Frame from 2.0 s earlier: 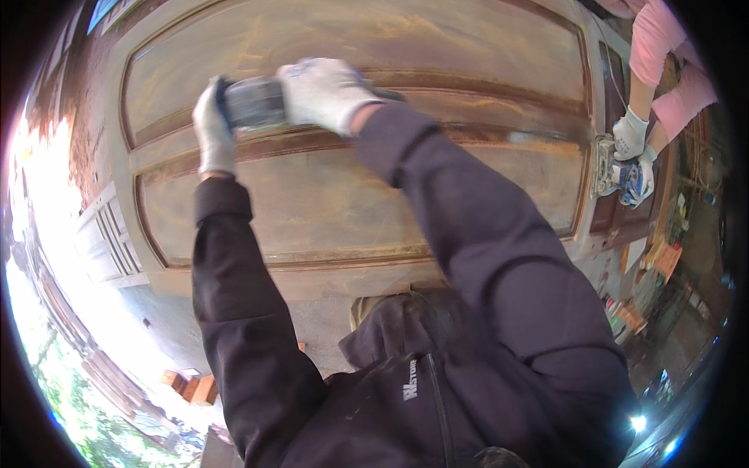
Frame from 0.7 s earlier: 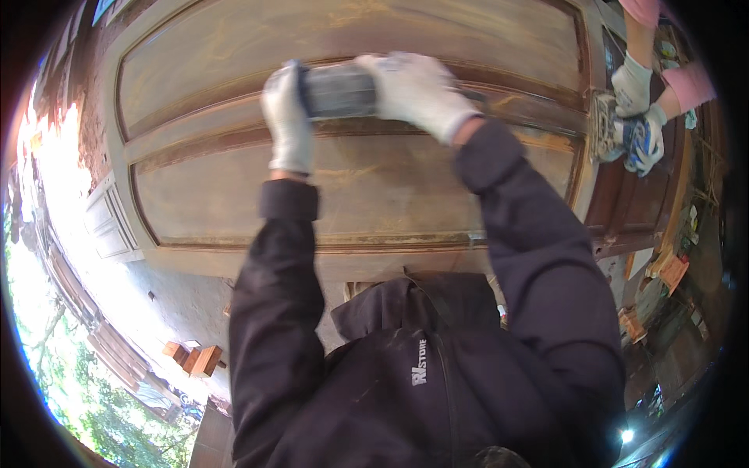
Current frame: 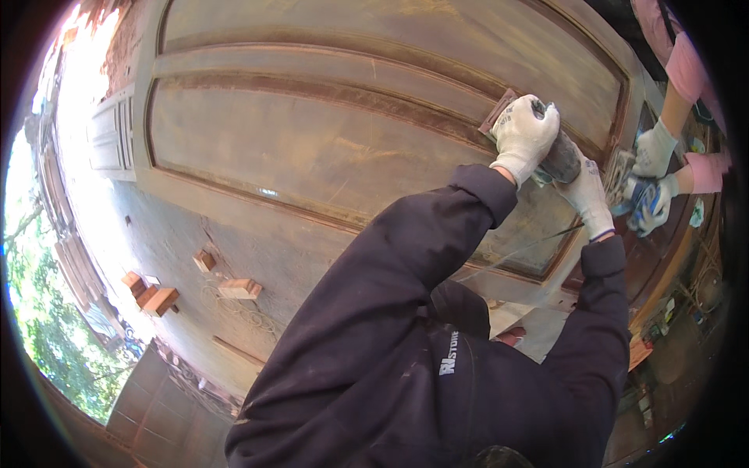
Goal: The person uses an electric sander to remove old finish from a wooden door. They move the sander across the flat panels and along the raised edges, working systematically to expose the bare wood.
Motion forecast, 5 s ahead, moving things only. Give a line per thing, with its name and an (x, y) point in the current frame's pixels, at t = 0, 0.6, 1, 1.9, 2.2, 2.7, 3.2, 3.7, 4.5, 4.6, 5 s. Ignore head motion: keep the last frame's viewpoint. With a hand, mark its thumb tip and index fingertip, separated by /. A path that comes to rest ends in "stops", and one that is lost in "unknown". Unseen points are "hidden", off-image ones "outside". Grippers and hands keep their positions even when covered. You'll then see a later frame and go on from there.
gray electric sander with power cord: (550, 152) (390, 64) (464, 89) (352, 48) (514, 104) (325, 45) (230, 63) (491, 92) (414, 49) (383, 49) (529, 112)
left hand: (546, 103)/(533, 110) (346, 17)/(360, 27) (427, 33)/(430, 49) (314, 5)/(328, 13) (497, 46)/(490, 59) (284, 8)/(298, 12) (199, 34)/(210, 34) (477, 28)/(480, 34) (397, 1)/(402, 14) (368, 3)/(372, 13) (529, 55)/(522, 60)
right hand: (552, 171)/(554, 130) (431, 79)/(423, 59) (479, 106)/(470, 65) (385, 66)/(384, 44) (523, 128)/(523, 87) (343, 57)/(350, 38) (253, 60)/(256, 56) (513, 127)/(519, 109) (455, 67)/(449, 63) (433, 72)/(430, 66) (551, 145)/(554, 130)

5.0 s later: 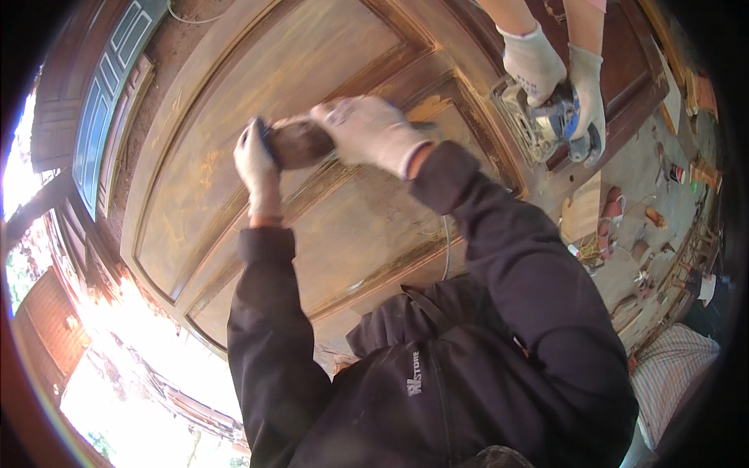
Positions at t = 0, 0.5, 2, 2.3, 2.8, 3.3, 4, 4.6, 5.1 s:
gray electric sander with power cord: (300, 143) (349, 82) (347, 107) (434, 39) (289, 155) (248, 221) (433, 62) (264, 223) (369, 65)
left hand: (249, 121)/(260, 119) (291, 57)/(297, 63) (294, 80)/(303, 83) outside/(382, 11) (236, 143)/(247, 140) (208, 218)/(218, 211) (375, 47)/(380, 61) (227, 225)/(234, 219) (312, 48)/(318, 61)
right hand: (335, 135)/(326, 120) (373, 88)/(356, 59) (383, 104)/(371, 83) (451, 56)/(440, 27) (312, 155)/(299, 137) (272, 206)/(264, 196) (453, 66)/(419, 43) (281, 199)/(275, 192) (394, 71)/(381, 50)

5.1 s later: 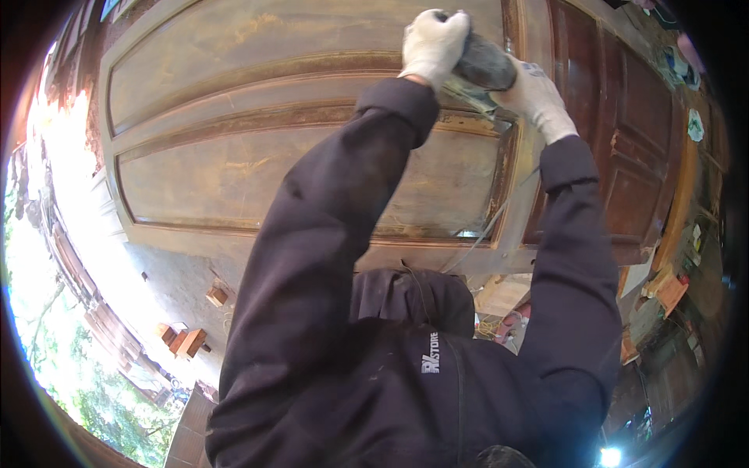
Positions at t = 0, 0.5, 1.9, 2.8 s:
gray electric sander with power cord: (480, 64) (283, 63) (443, 80) (330, 57)
left hand: (460, 14)/(446, 25) (248, 31)/(261, 32) (401, 34)/(403, 47) (261, 33)/(283, 39)
right hand: (493, 86)/(495, 64) (316, 68)/(318, 53) (468, 99)/(452, 63) (356, 67)/(353, 43)

